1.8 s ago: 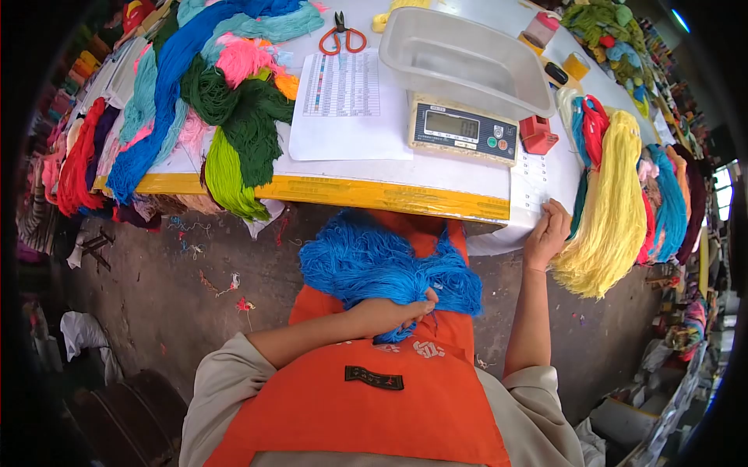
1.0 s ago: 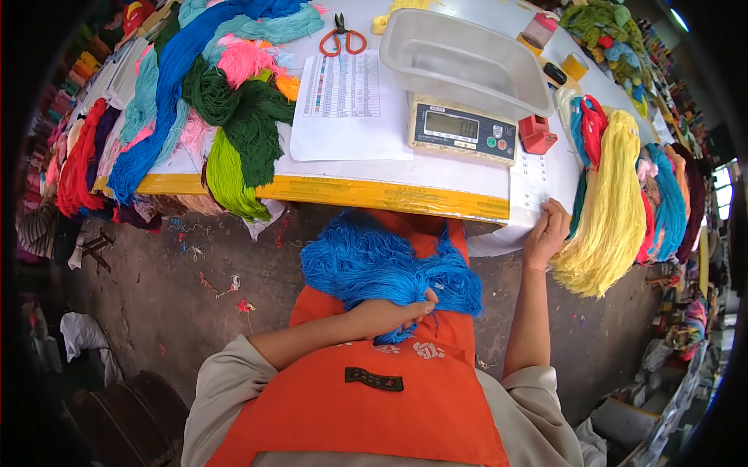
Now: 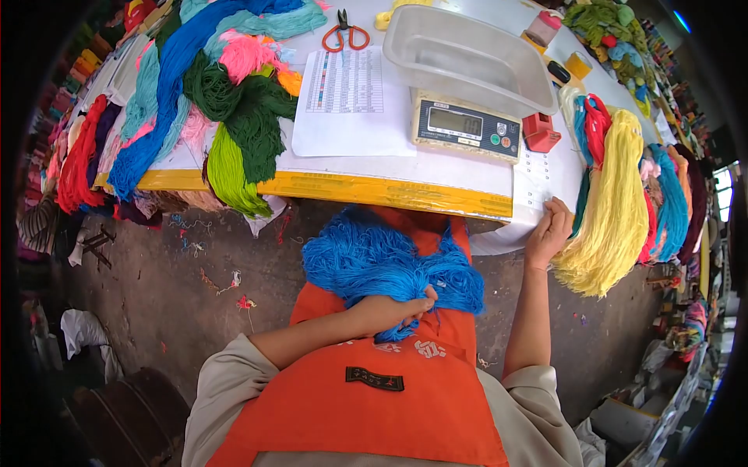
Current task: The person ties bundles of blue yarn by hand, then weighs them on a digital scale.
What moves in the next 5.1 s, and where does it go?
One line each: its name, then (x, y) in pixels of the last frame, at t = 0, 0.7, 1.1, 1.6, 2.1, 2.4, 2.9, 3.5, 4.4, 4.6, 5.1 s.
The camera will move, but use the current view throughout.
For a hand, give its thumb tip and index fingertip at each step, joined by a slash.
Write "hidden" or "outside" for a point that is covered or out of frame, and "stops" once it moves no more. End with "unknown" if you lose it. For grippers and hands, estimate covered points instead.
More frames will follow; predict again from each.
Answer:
large blue yarn hank: (375, 272) (374, 271) (374, 269) (373, 269) (377, 269) (324, 249) (210, 238) (366, 286) (285, 272) (275, 272) (121, 321)
small blue yarn bundle: hidden hidden hidden hidden hidden hidden hidden hidden outside outside (484, 73)
left hand: (430, 302)/(432, 306) (429, 303)/(432, 304) (429, 298)/(427, 310) (429, 298)/(429, 307) (429, 299)/(431, 304) (335, 236)/(341, 246) (194, 220)/(241, 164) (436, 353)/(448, 227) (263, 255)/(274, 257) (255, 256)/(267, 261) (143, 462)/(134, 448)

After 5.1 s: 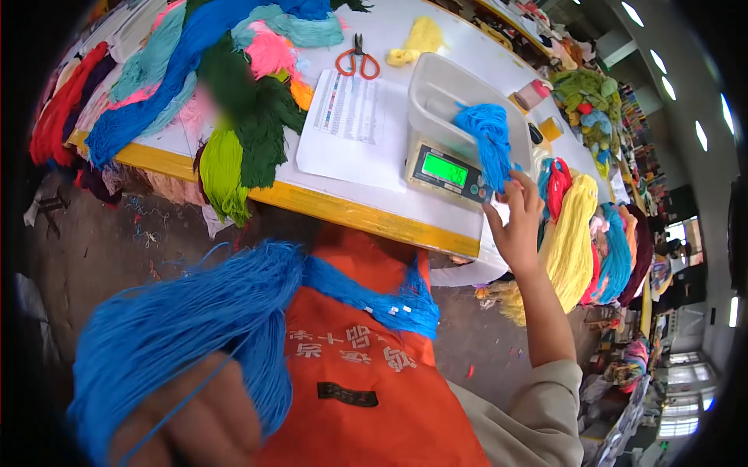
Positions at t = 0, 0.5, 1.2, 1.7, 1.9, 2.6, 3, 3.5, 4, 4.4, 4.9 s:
large blue yarn hank: (187, 333) (248, 355) (246, 326) (367, 310) (377, 311) (371, 305) (399, 302) (400, 302) (382, 298) (366, 299) (351, 296)
small blue yarn bundle: (489, 138) (492, 148) (490, 144) (478, 204) (466, 220) (448, 222) (472, 223) (474, 226) (456, 226) (436, 226) (428, 227)
small white label sticker: hidden hidden hidden hidden hidden (509, 246) (457, 310) (445, 304) (429, 301) (415, 298) (419, 299)
right hand: (490, 207)/(503, 183) (502, 230)/(514, 211) (483, 202)/(489, 174) (425, 315)/(422, 308) (439, 340)/(436, 331) (510, 248)/(514, 250) (471, 305)/(474, 301) (447, 302)/(453, 297) (428, 298)/(437, 292) (419, 301)/(421, 279) (427, 296)/(431, 278)

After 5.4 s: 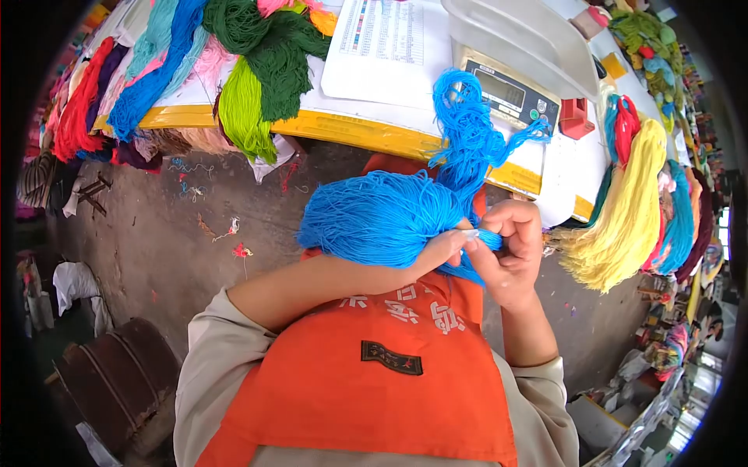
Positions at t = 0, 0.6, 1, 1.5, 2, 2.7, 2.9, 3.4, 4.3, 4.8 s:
large blue yarn hank: (380, 219) (378, 211) (285, 171) (208, 169) (326, 160) (242, 175) (215, 168) (132, 169) (251, 97) (246, 114)
small blue yarn bundle: (471, 142) (472, 143) (442, 220) (421, 240) hidden hidden hidden hidden hidden hidden
small blue yarn bundle: hidden hidden hidden hidden hidden (506, 218) (504, 224) (507, 247) (506, 32) (507, 46)
small white label sticker: (471, 235) (467, 228) (378, 202) hidden hidden hidden hidden hidden hidden hidden
left hand: (463, 236)/(455, 244) (467, 230)/(463, 233) (312, 178)/(326, 171) (203, 152)/(242, 113) (370, 162)/(428, 134) (113, 98)/(120, 111) (74, 100)/(77, 102) (69, 119)/(72, 128) (323, 50)/(314, 65) (320, 69)/(327, 82)
right hand: (466, 240)/(487, 219) (464, 241)/(480, 212) (556, 237)/(558, 236) (506, 259)/(505, 246) (406, 184)/(418, 177) (594, 225)/(581, 237) (596, 241)/(589, 252) (606, 257)/(595, 264) (576, 19)/(584, 19) (505, 180)/(521, 152)

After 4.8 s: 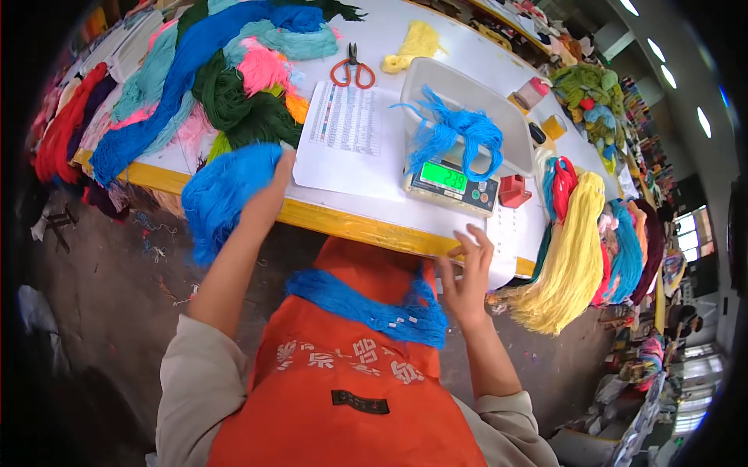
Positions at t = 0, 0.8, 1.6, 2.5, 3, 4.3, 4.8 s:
large blue yarn hank: (230, 196) (323, 270) (289, 265) (229, 311) (315, 323) (368, 311) (370, 312)
small blue yarn bundle: (456, 135) (456, 135) (456, 135) (455, 139) (453, 139) (321, 298) hidden
left hand: (296, 163)/(301, 174) (378, 258)/(402, 245) (332, 276)/(341, 281) (250, 326)/(291, 300) (368, 379)/(401, 330) (415, 340)/(423, 326) (419, 345)/(425, 329)
right hand: (450, 257)/(462, 233) (408, 266)/(403, 268) (372, 288)/(369, 296) (483, 188)/(486, 174) (468, 201)/(472, 184) (492, 251)/(499, 235) (489, 248)/(496, 234)

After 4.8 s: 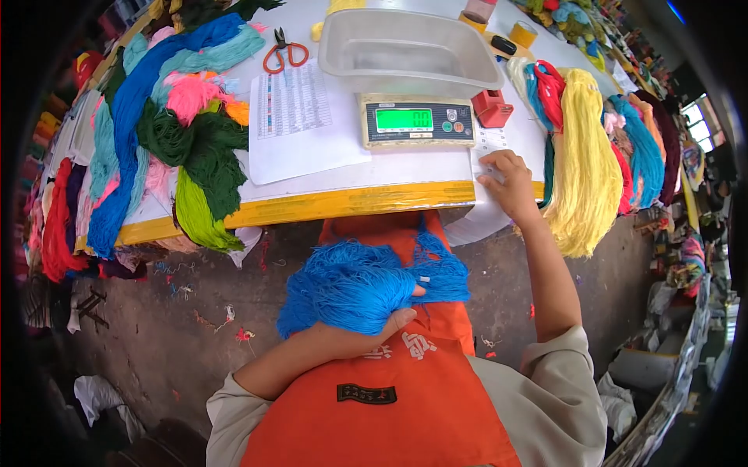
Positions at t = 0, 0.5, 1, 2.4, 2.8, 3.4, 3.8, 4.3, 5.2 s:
left hand: (413, 314)/(418, 294) (416, 318)/(421, 298) (417, 319)/(421, 302) (417, 324)/(418, 307) (416, 324)/(418, 307) (413, 327)/(413, 312) (415, 323)/(406, 315) unknown
right hand: (482, 180)/(484, 163) (480, 173)/(485, 162) (478, 170)/(484, 159) (482, 168)/(486, 166) (481, 168)/(485, 166) (480, 167)/(485, 166) (480, 166)/(485, 167) (480, 166)/(484, 167) (505, 155)/(501, 155)

